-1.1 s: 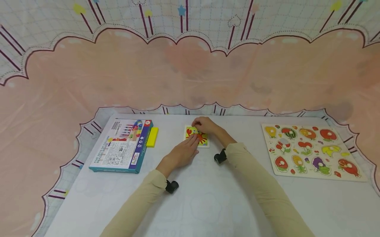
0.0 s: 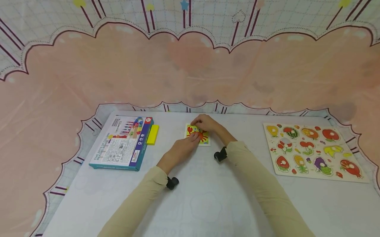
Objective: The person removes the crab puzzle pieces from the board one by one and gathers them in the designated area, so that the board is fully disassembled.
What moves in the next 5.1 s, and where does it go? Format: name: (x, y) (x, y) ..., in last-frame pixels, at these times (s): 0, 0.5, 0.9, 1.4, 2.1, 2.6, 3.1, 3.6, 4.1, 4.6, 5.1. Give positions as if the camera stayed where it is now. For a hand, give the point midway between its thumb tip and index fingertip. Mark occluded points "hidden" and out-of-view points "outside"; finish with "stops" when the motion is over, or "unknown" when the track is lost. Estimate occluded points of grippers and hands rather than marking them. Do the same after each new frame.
yellow puzzle piece with red claw: (190, 129) (190, 129) (190, 129) (190, 129) (190, 129) (190, 129) (190, 129) (190, 128) (193, 122) (205, 118) (213, 125)
right hand: (189, 125) (189, 125) (189, 125) (188, 126) (188, 126) (188, 126) (188, 126) (185, 125) (188, 118) (201, 115) (209, 122)

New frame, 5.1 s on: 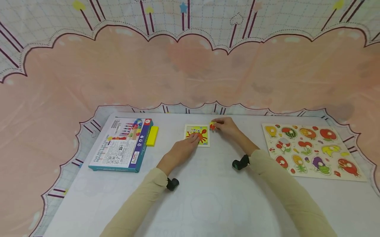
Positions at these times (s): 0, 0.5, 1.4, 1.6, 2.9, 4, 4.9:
right hand: (209, 123) (209, 126) (208, 128) (208, 128) (195, 124) (190, 126) (191, 127)

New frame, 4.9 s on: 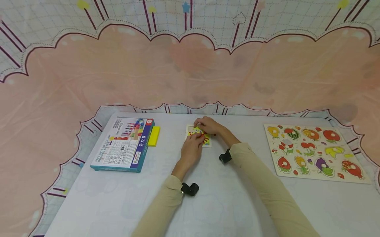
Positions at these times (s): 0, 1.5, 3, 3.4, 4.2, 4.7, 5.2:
yellow puzzle piece with crab eyes: (199, 130) (202, 122) (223, 132) (223, 132) (223, 132) hidden hidden
right hand: (193, 127) (198, 119) (218, 129) (218, 129) (218, 129) (210, 127) (202, 127)

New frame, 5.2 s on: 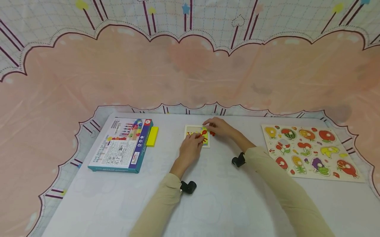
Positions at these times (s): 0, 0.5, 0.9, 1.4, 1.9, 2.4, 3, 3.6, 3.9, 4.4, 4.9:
yellow puzzle piece with red claw: (204, 132) (204, 132) (204, 132) (204, 132) (204, 132) (204, 132) (204, 132) (204, 131) (204, 130) (224, 129) (234, 132)
right hand: (201, 127) (199, 127) (198, 128) (198, 128) (198, 128) (199, 130) (196, 129) (197, 127) (197, 126) (217, 124) (228, 128)

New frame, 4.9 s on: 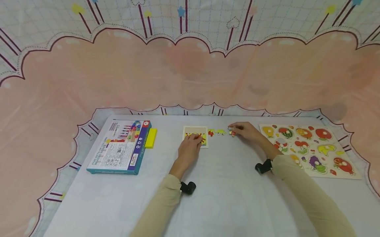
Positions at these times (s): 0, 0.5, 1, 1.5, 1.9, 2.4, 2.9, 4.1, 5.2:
left hand: (198, 141) (198, 141) (198, 142) (198, 142) (198, 144) (194, 144) (189, 143) (189, 148) (193, 150)
right hand: (226, 128) (225, 130) (224, 130) (225, 131) (225, 131) (225, 131) (225, 131) (208, 128) (185, 133)

